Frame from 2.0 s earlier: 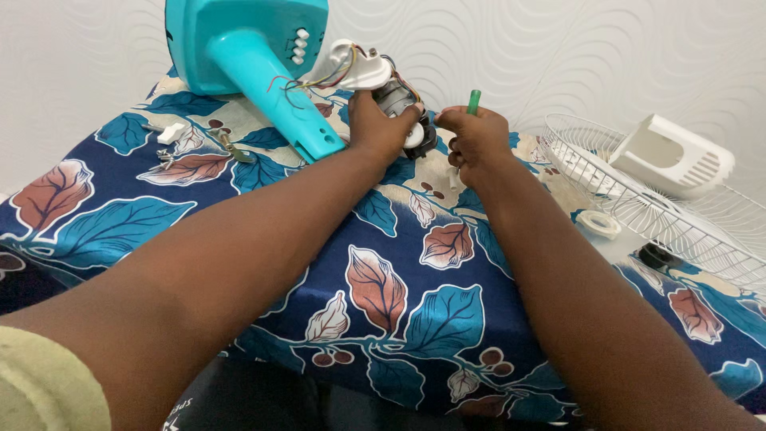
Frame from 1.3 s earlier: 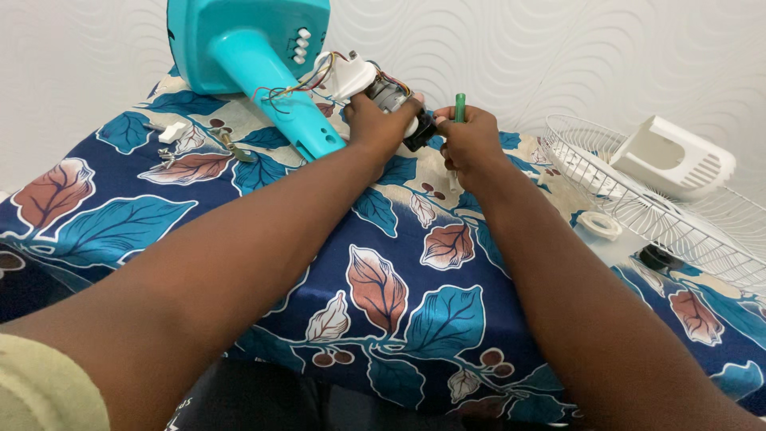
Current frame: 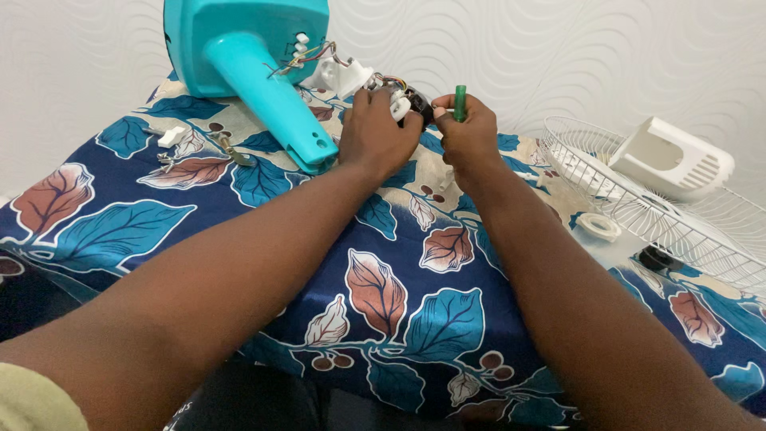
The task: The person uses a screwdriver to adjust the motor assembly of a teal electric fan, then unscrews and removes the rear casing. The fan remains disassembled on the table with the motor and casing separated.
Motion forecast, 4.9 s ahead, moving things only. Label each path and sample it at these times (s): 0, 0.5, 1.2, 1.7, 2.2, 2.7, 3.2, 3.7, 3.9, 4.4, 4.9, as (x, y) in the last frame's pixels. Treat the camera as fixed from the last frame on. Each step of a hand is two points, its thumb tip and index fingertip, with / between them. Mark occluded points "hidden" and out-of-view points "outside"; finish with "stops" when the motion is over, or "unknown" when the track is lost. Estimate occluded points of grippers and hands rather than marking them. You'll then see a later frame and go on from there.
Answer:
fan motor assembly with wires and white bracket: (401, 104) (404, 114) (416, 131) (418, 136) (389, 123) (387, 124) (386, 123) (388, 122) (400, 122) stops
green screwdriver: (460, 105) (452, 107) (458, 103) (445, 112) (441, 115) (438, 115) (430, 122) (439, 116) (441, 116) stops
left hand: (409, 120)/(385, 101) (413, 119)/(399, 94) (419, 113)/(416, 110) (417, 112)/(406, 106) (319, 167)/(313, 144) (161, 149)/(143, 125) (153, 155)/(145, 139) (307, 129)/(300, 110) (394, 123)/(378, 103) (363, 120)/(337, 99) (367, 120)/(340, 100)
right hand: (434, 108)/(433, 106) (428, 113)/(427, 107) (425, 111)/(432, 104) (423, 114)/(423, 115) (420, 115)/(422, 119) (417, 116)/(420, 120) (410, 128)/(423, 117) (418, 124)/(425, 122) (420, 123)/(425, 121) (422, 121)/(430, 120) (427, 118)/(431, 120)

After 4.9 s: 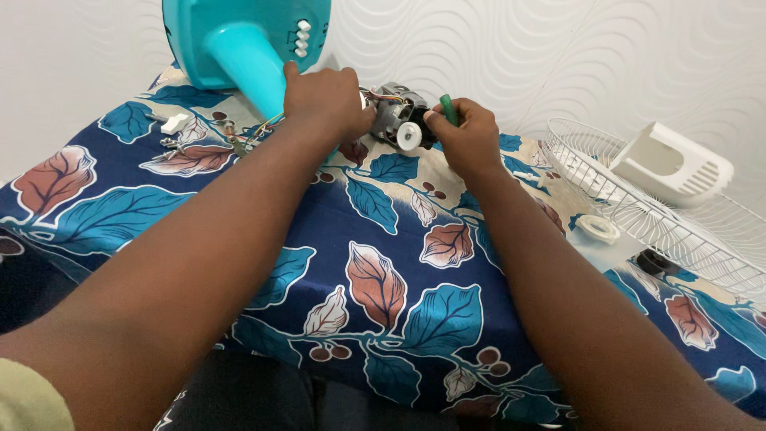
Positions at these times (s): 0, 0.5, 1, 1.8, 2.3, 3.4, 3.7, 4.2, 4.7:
green screwdriver: (449, 110) (484, 84) (450, 98) (440, 112) (442, 112) (416, 107) (420, 106) (436, 112) (416, 107)
left hand: (369, 114)/(342, 93) (378, 119)/(376, 91) (376, 112)/(371, 87) (386, 95)/(376, 85) (386, 96)/(375, 85) (391, 106)/(377, 84) stops
right hand: (430, 114)/(433, 116) (469, 70)/(459, 88) (429, 93)/(438, 96) (421, 96)/(432, 112) (424, 96)/(436, 113) (426, 96)/(427, 135) (429, 97)/(432, 134) (423, 97)/(438, 127) (427, 98)/(424, 137)

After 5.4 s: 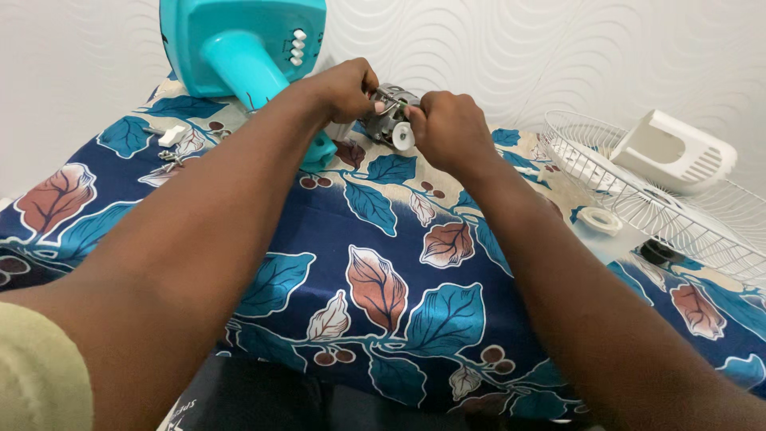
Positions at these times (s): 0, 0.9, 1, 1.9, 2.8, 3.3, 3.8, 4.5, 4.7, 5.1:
green screwdriver: (407, 107) (448, 116) (445, 116) (449, 118) (449, 118) (448, 119) (440, 114) (439, 113) (438, 111) (442, 94)
left hand: (384, 110)/(372, 95) (402, 122)/(375, 79) (402, 121)/(374, 80) (402, 115)/(369, 92) (403, 116)/(370, 94) (399, 116)/(373, 91) (393, 115)/(374, 88) (393, 113)/(372, 92) (394, 111)/(370, 92) (393, 111)/(370, 99)
right hand: (409, 109)/(422, 124) (454, 114)/(446, 127) (452, 113)/(443, 125) (456, 114)/(447, 124) (453, 116)/(450, 124) (452, 117)/(451, 123) (450, 108)/(446, 130) (440, 116)/(453, 123) (440, 110)/(455, 131) (400, 132)/(440, 121)

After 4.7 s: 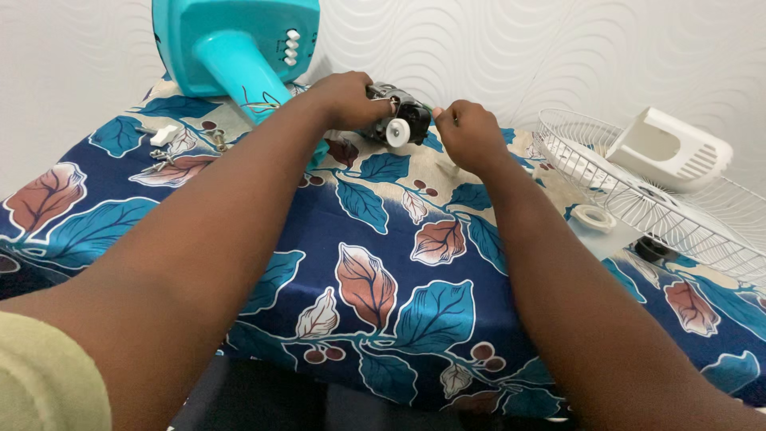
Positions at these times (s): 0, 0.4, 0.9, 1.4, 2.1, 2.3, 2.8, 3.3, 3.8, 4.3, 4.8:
fan motor assembly with wires and white bracket: (394, 115) (392, 114) (391, 114) (420, 123) (404, 107) (398, 105) stops
green screwdriver: (432, 110) (436, 94) (462, 84) (489, 108) (458, 130) (450, 135) (461, 86) (425, 82) (421, 103) stops
left hand: (388, 111)/(365, 92) (387, 111)/(364, 98) (394, 88)/(371, 60) (420, 93)/(422, 81) (417, 127)/(381, 90) (409, 129)/(369, 82) (413, 123)/(365, 88) stops
right hand: (434, 109)/(450, 130) (395, 132)/(434, 121) (408, 107)/(444, 102) (444, 99)/(443, 113) (446, 100)/(440, 126) (438, 101)/(436, 125) (457, 94)/(450, 125) (431, 91)/(427, 98) (435, 103)/(437, 112) stops

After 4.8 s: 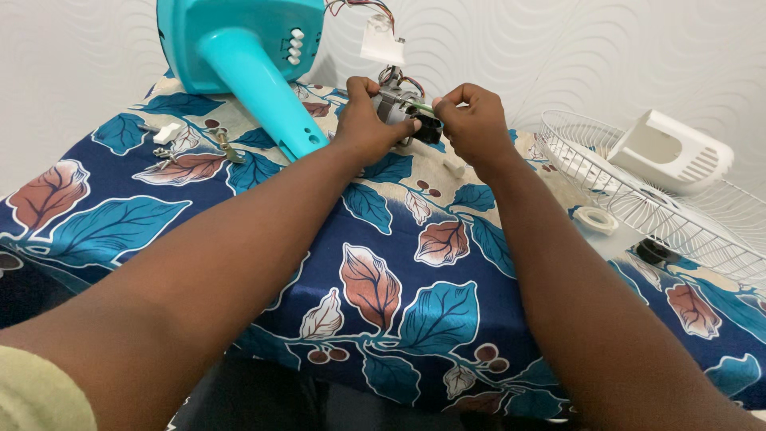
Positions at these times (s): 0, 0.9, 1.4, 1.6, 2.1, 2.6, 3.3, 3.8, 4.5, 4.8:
right hand: (437, 102)/(440, 112) (441, 100)/(446, 110) (439, 102)/(448, 115) (440, 103)/(449, 115) (439, 103)/(447, 115) (435, 106)/(444, 123) (439, 104)/(448, 119) (431, 98)/(443, 113) (446, 97)/(450, 122) (438, 97)/(443, 128)

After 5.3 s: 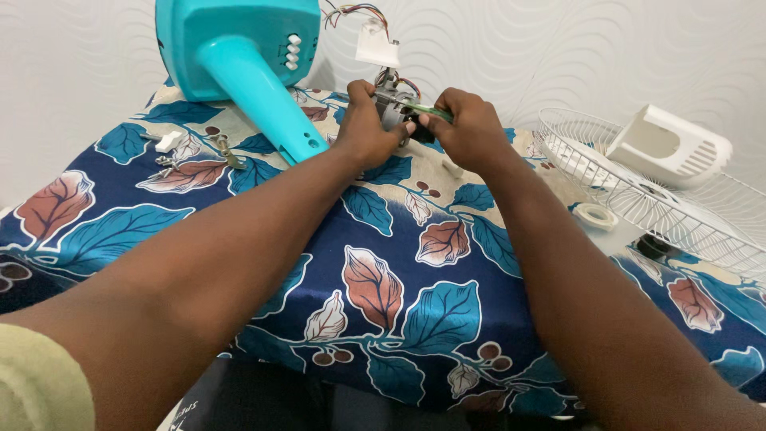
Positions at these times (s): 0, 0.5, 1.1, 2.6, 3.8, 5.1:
green screwdriver: (431, 111) (420, 113) (425, 119) (411, 119) (430, 118) (433, 120)
right hand: (421, 118)/(439, 119) (430, 100)/(435, 135) (429, 108)/(433, 130) (402, 126)/(419, 116) (434, 108)/(440, 131) (439, 111)/(448, 130)

